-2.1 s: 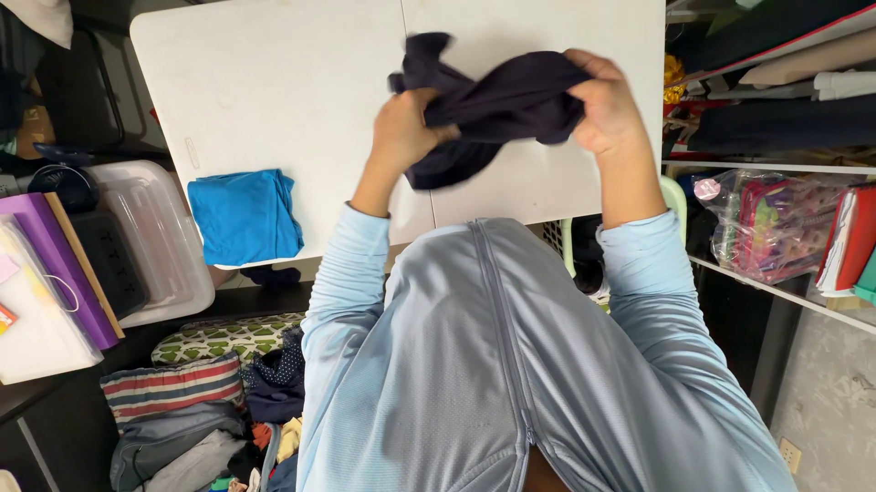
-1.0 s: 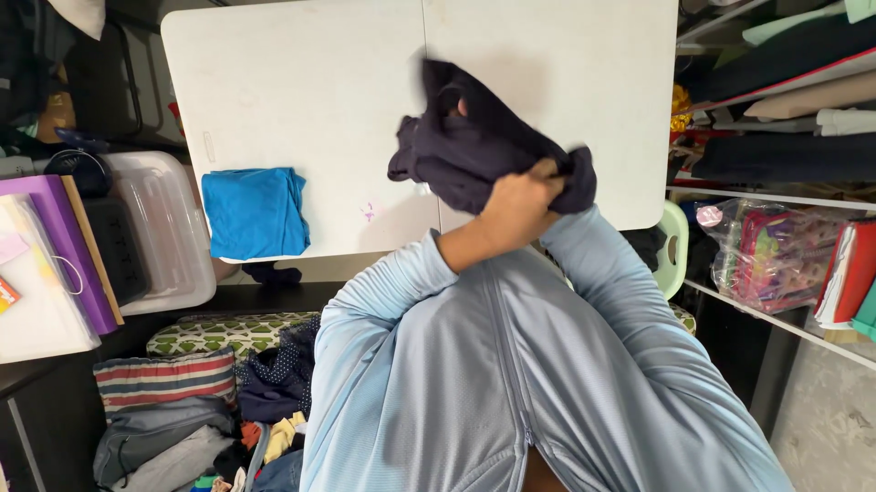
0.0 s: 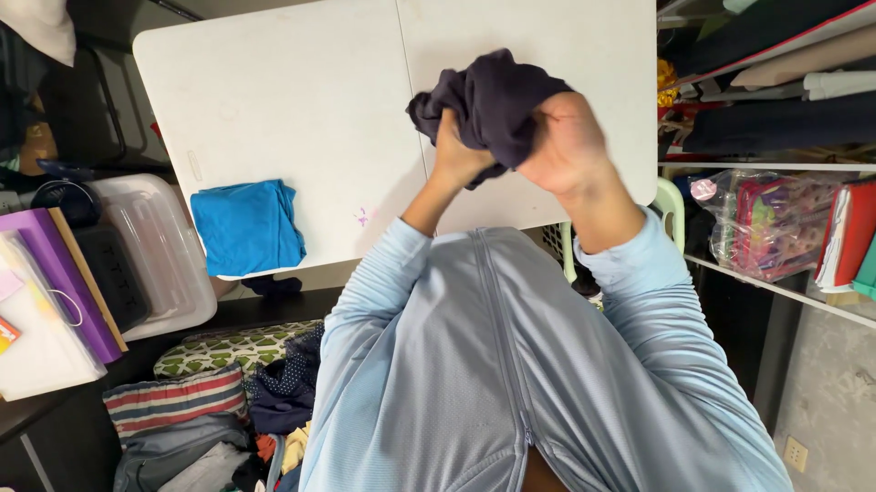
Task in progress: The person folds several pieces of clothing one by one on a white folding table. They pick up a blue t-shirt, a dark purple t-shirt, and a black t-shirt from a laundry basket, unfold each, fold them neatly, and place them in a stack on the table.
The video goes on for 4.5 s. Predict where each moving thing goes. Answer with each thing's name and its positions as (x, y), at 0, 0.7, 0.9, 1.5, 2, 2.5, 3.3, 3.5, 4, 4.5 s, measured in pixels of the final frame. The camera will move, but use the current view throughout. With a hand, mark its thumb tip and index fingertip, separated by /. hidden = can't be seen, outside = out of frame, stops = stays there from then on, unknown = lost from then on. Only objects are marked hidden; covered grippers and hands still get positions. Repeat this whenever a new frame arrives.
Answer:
dark purple t-shirt: (490, 107) (452, 139) (438, 152) (454, 118) (482, 144) (426, 124) (461, 126) (489, 108) (425, 98) (530, 99)
left hand: (501, 144)/(469, 93) (444, 125)/(457, 77) (446, 151)/(449, 65) (408, 146)/(423, 107) (461, 161)/(466, 125) (442, 153)/(463, 117) (393, 131)/(392, 112) (371, 122)/(376, 111) (486, 102)/(471, 129) (400, 159)/(415, 145)
right hand: (530, 86)/(513, 78) (478, 127)/(486, 116) (475, 138)/(471, 118) (526, 112)/(549, 74) (506, 91)/(529, 49) (491, 149)/(488, 143) (558, 99)/(567, 80) (622, 44)/(656, 41) (497, 106)/(493, 85) (665, 29)/outside

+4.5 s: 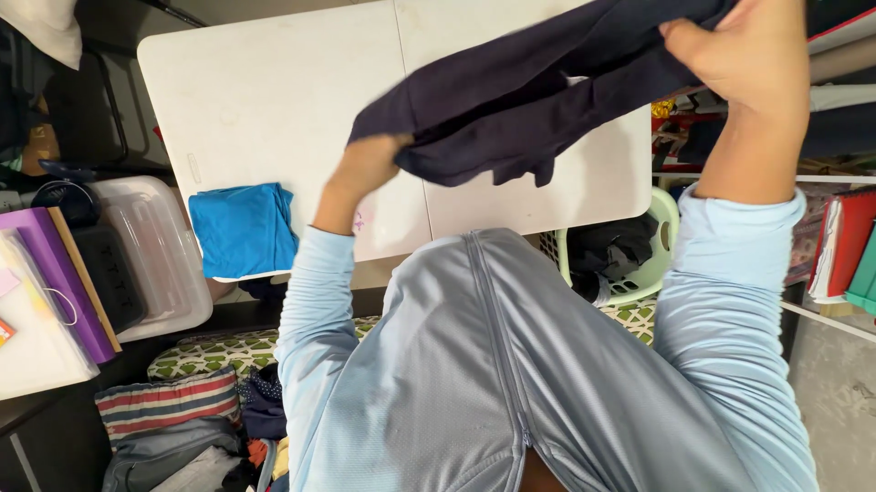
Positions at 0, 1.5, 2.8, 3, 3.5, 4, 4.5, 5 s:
dark purple t-shirt: (527, 98) (450, 90) (466, 134) (457, 122) (497, 90) (485, 121) (520, 86) (496, 129)
left hand: (398, 156)/(414, 142) (318, 89)/(305, 78) (461, 78)/(427, 82) (428, 56)/(390, 56) (516, 134)/(502, 98) (479, 67)/(453, 67) (554, 127)/(523, 88) (510, 126)/(485, 117)
right hand: (658, 30)/outside (618, 95)/(622, 86) (498, 137)/(525, 117) (540, 110)/(558, 94) (508, 58)/(531, 90) (525, 119)/(520, 105) (543, 93)/(550, 95) (520, 152)/(546, 138)

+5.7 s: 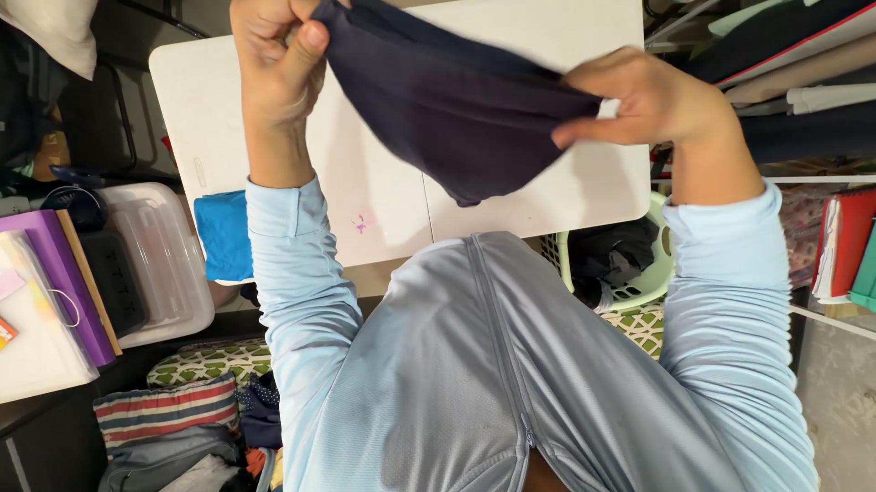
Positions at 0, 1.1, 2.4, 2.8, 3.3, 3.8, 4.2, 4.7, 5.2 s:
dark purple t-shirt: (458, 112) (511, 44) (452, 118) (452, 126) (450, 118) (459, 124) (460, 133) (461, 136) (434, 155)
left hand: (330, 40)/(329, 48) (321, 72)/(346, 65) (397, 86)/(377, 66) (438, 163)/(417, 156) (426, 157)/(421, 151) (440, 201)/(440, 167) (422, 126)/(407, 109) (446, 127)/(410, 132) (404, 153)/(408, 157)
right hand: (555, 151)/(560, 119) (677, 45)/(697, 23) (485, 74)/(510, 43) (486, 135)/(498, 136) (497, 141)/(490, 125) (526, 187)/(521, 157) (501, 103)/(509, 84) (478, 114)/(507, 110) (463, 117)/(459, 136)

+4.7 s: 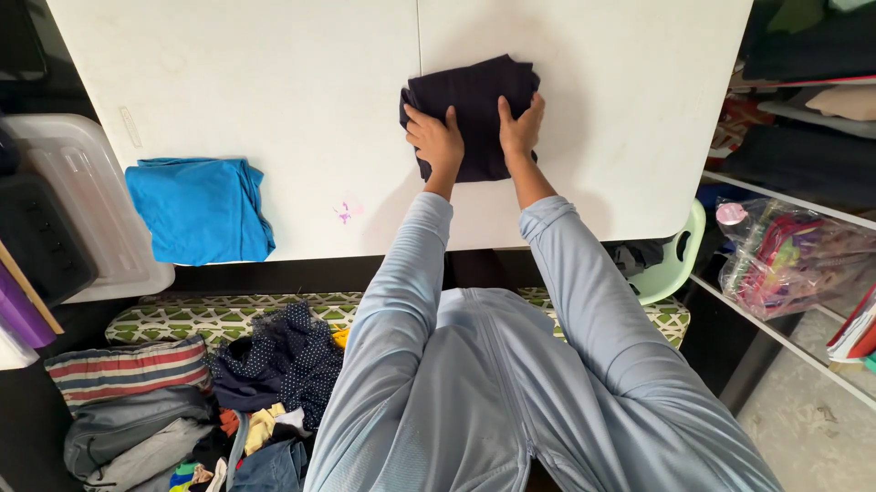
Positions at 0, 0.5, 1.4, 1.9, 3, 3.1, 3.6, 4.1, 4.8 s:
dark purple t-shirt: (472, 116) (435, 150) (187, 223) (157, 185) (142, 142) stops
left hand: (454, 105)/(406, 103) (398, 156)/(403, 149) (115, 219)/(109, 208) (75, 181)/(83, 174) (161, 176)/(129, 141) (159, 174)/(121, 137) (356, 226)/(368, 201) (510, 187)/(519, 174) (548, 140)/(550, 132)
right hand: (498, 91)/(535, 86) (480, 107)/(470, 120) (246, 197)/(244, 197) (202, 156)/(228, 149) (162, 174)/(179, 135) (175, 173)/(191, 136) (360, 231)/(392, 219) (508, 193)/(530, 188) (546, 142)/(561, 135)

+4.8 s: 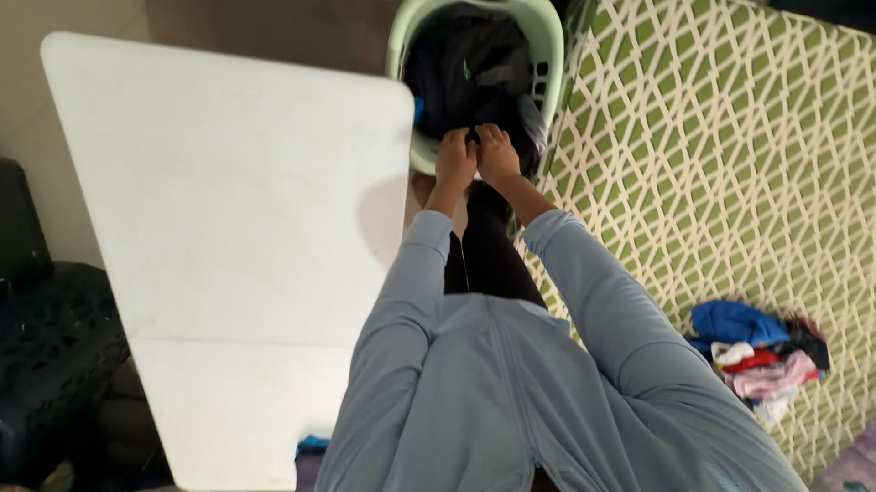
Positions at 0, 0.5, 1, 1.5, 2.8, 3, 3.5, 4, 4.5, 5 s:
black t-shirt with green print: (468, 79) (472, 76) (476, 91) (445, 415) outside outside outside outside outside outside
left hand: (472, 136)/(468, 125) (465, 119)/(458, 108) (491, 153)/(455, 118) (439, 350)/(442, 285) outside outside outside outside outside outside
right hand: (472, 143)/(472, 118) (456, 123)/(456, 90) (498, 123)/(529, 108) (464, 399)/(469, 353) outside outside outside outside outside outside

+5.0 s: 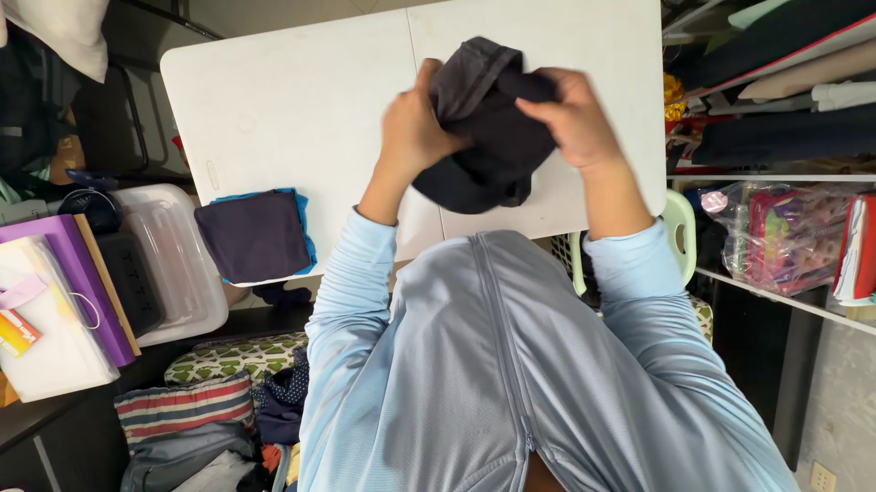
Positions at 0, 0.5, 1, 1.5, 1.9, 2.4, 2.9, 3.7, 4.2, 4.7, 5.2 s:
black t-shirt with green print: (487, 126) (499, 98) (472, 131) (492, 133) (485, 142) (491, 145) (470, 143) (462, 158) (495, 114) (435, 136) (471, 119)
left hand: (457, 130)/(452, 77) (464, 99)/(471, 99) (534, 203)/(534, 158) (441, 199)/(443, 187) (483, 163)/(474, 112) (513, 186)/(512, 155) (433, 163)/(450, 113) (439, 173)/(454, 130) (447, 203)/(463, 171) (420, 153)/(444, 110) (404, 122)/(476, 99)
right hand: (509, 111)/(505, 88) (513, 129)/(526, 119) (487, 147)/(484, 132) (496, 120)/(490, 105) (466, 163)/(459, 145) (453, 138)/(443, 117) (520, 145)/(493, 103) (488, 131)/(474, 112) outside (479, 138)/(470, 117) (489, 111)/(521, 21)

